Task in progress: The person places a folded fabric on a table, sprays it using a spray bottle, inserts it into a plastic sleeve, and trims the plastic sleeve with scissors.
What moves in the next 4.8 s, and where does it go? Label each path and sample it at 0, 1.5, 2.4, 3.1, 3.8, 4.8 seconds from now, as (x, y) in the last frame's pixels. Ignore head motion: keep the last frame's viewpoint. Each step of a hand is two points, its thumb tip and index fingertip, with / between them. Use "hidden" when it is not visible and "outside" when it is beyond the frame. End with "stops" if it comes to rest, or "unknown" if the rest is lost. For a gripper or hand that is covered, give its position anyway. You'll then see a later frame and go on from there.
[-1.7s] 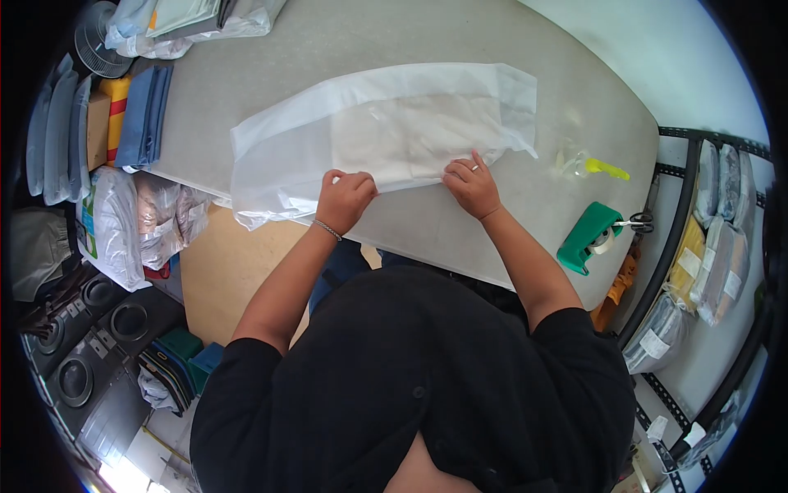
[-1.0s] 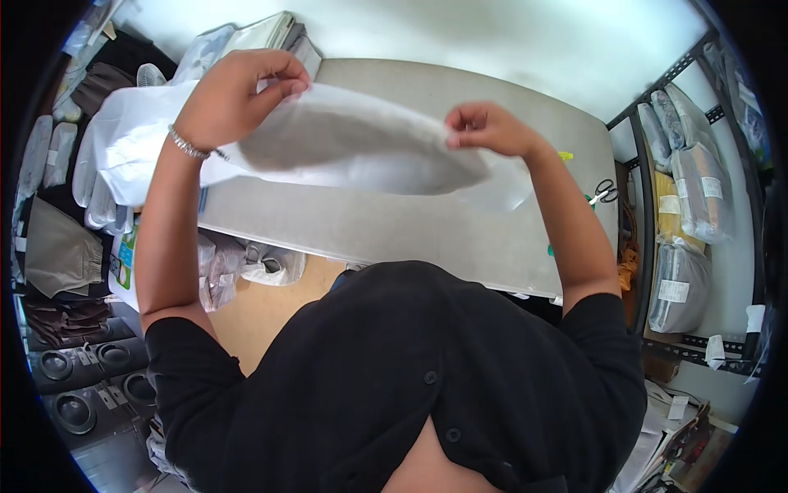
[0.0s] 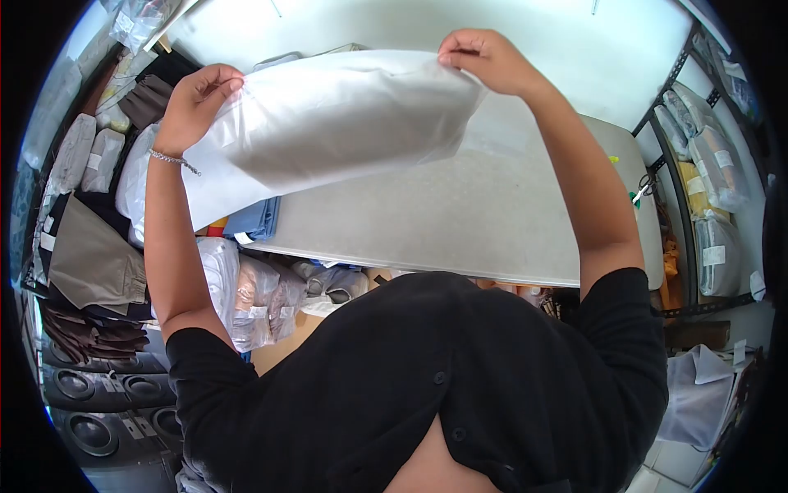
translucent plastic sleeve with folded cream fabric: (339, 123) (458, 197) (451, 204) (453, 210) (426, 260) (448, 215)
left hand: (237, 80)/(241, 79) (432, 234)/(435, 231) (438, 227)/(433, 227) (318, 288)/(316, 290) (480, 371)/(477, 376) (344, 239)/(345, 239)
right hand: (447, 56)/(445, 60) (518, 226)/(518, 225) (506, 226)/(507, 225) (510, 226)/(512, 224) (513, 229)/(515, 229) (510, 240)/(512, 239)

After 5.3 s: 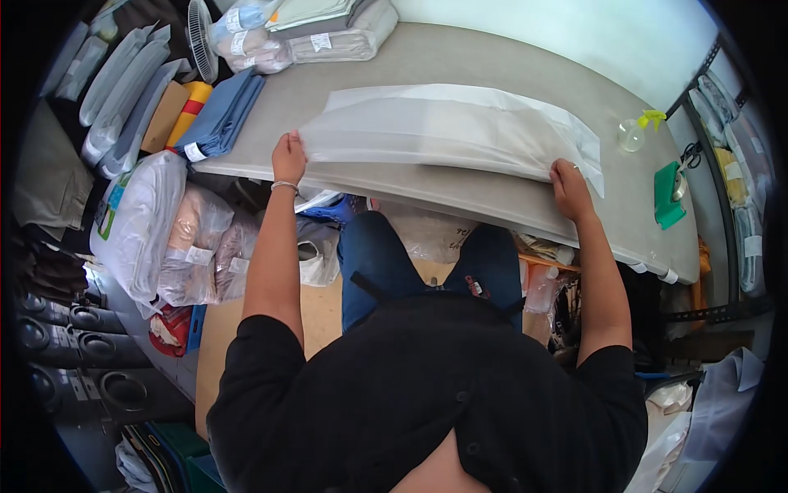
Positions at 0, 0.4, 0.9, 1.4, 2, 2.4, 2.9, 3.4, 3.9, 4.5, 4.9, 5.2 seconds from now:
translucent plastic sleeve with folded cream fabric: (449, 129) (465, 137) (472, 135) (477, 133) (482, 133) (481, 136) (478, 133) (475, 137) (472, 137) (474, 140) (478, 137) (484, 134)
left hand: (299, 127)/(301, 141) (323, 137)/(312, 127) (461, 173)/(456, 168) (461, 170)/(459, 169) (462, 166)/(457, 164) (464, 168)/(457, 167) (463, 170)/(457, 169) (462, 170)/(457, 170) (461, 176)/(456, 174) (457, 183)/(453, 180) (462, 178)/(455, 176) (463, 176)/(453, 175)
right hand: (553, 170)/(555, 169) (551, 180)/(555, 180) (547, 184)/(551, 182) (545, 183)/(546, 180) (525, 111)/(529, 98) (524, 124)/(543, 109) unknown

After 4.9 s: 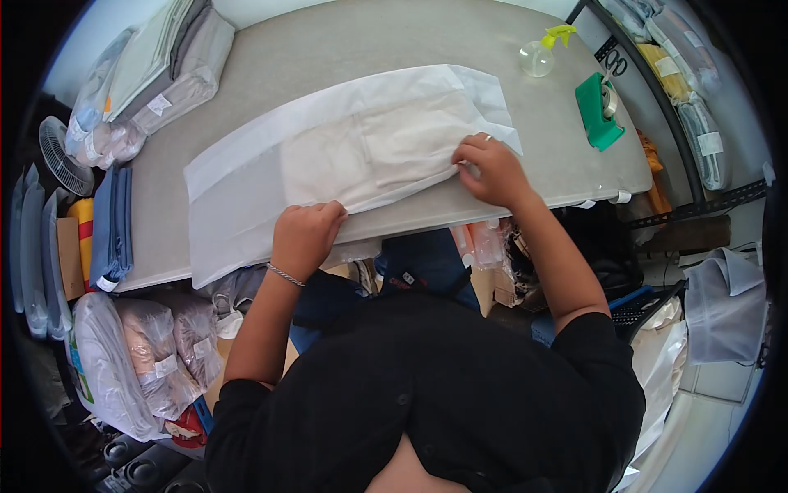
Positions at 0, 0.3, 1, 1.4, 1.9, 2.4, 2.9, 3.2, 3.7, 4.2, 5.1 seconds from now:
translucent plastic sleeve with folded cream fabric: (345, 154) (351, 146) (356, 144) (359, 145) (358, 145) (356, 150) (355, 151) (348, 152) (335, 163) (319, 177) (343, 171)
left hand: (344, 212)/(336, 212) (344, 210)/(334, 213) (340, 206)/(331, 207) (342, 205)/(334, 205) (345, 203)/(339, 201) (336, 195)/(329, 192) (330, 177)/(320, 174) (314, 214)/(298, 197) (216, 282)/(211, 277) (212, 279)/(210, 276) (217, 250)/(211, 269)
right hand: (461, 164)/(459, 162) (479, 154)/(476, 150) (487, 153)/(483, 152) (480, 156)/(482, 153) (479, 159)/(482, 154) (468, 155)/(476, 156) (460, 141)/(475, 146) (464, 141)/(479, 144) (477, 135)/(490, 139) (473, 142)/(487, 148) (479, 138)/(495, 146)

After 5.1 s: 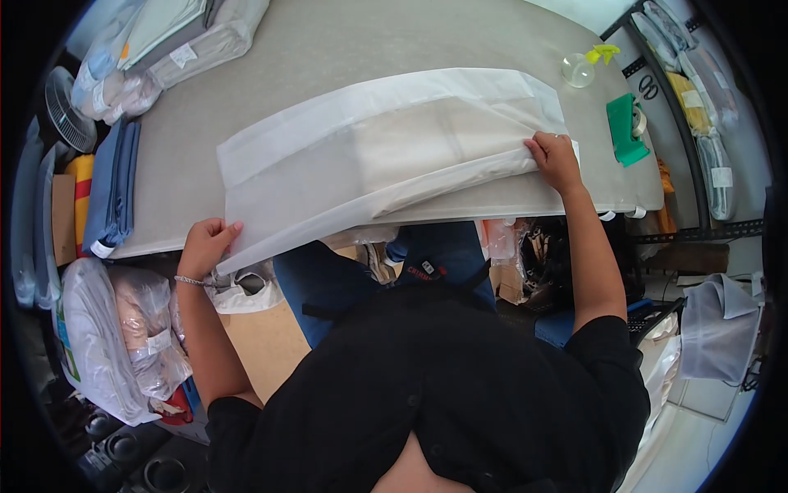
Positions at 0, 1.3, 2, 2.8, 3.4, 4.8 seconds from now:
translucent plastic sleeve with folded cream fabric: (396, 148) (399, 140) (395, 141) (403, 141) (412, 136) (376, 143)
left hand: (237, 218)/(227, 239) (424, 162)/(405, 161) (420, 160)/(402, 159) (407, 166)/(383, 166) (404, 166)/(383, 166) (301, 213)/(282, 208)
right hand: (527, 137)/(540, 147) (516, 140)/(529, 150) (473, 155)/(497, 152) (449, 145)/(457, 89) unknown

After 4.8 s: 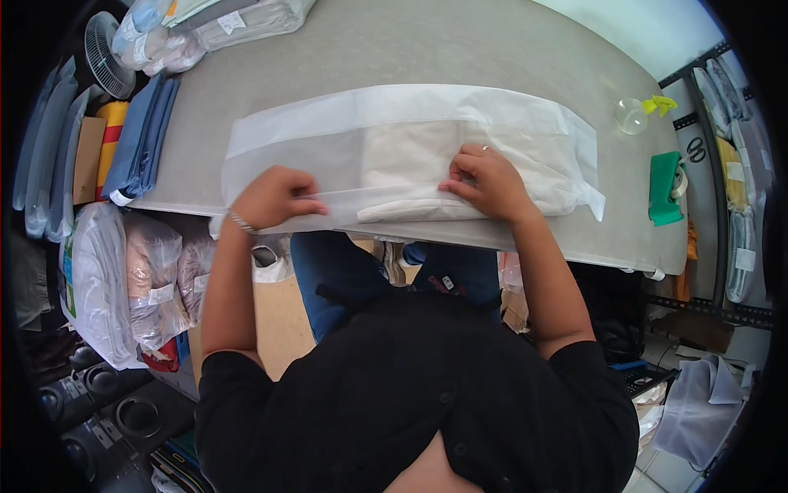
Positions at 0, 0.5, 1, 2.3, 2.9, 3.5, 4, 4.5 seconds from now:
translucent plastic sleeve with folded cream fabric: (412, 154) (379, 159) (377, 158) (430, 153) (432, 158) (440, 160) (451, 158) (454, 153)
left hand: (323, 209)/(305, 199) (223, 227)/(222, 210) (210, 201)/(213, 211) (463, 170)/(457, 118) (446, 180)/(442, 135) (427, 183)/(406, 175) (410, 184)/(393, 177) (401, 185)/(385, 179)
right hand: (444, 184)/(463, 177) (446, 181)/(464, 176) (445, 183)/(464, 177) (457, 183)/(457, 163) (488, 180)/(505, 121) unknown

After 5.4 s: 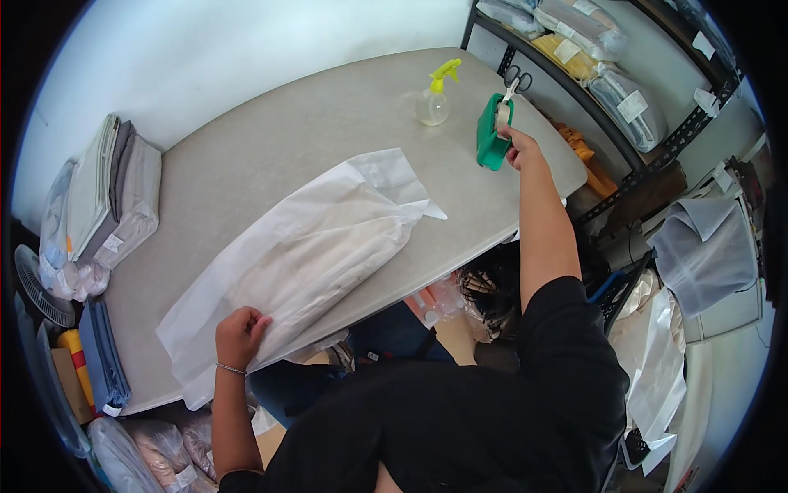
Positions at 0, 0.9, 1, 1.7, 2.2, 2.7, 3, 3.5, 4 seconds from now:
translucent plastic sleeve with folded cream fabric: (302, 261) (290, 274) (283, 274) (251, 301) (253, 299) (255, 297) (257, 296) (256, 297) (245, 304)
piece of clear tape: (502, 124) (497, 157) (499, 158) (498, 169) (271, 312) (270, 313) (272, 313) hidden hidden
left hand: (268, 316)/(256, 318) (269, 316)/(257, 319) (269, 316)/(256, 319) (266, 315)/(256, 316) (266, 317)/(252, 315) (265, 316)/(252, 311) (263, 317)/(252, 313) (260, 316)/(251, 314) (252, 321)/(243, 314)
right hand: (503, 119)/(499, 131) (496, 157)/(494, 162) (497, 157)/(498, 164) (493, 167)/(497, 173) (274, 307)/(282, 297) (275, 308)/(282, 299) (277, 310)/(282, 294) (302, 288)/(297, 275) (278, 334)/(263, 323)

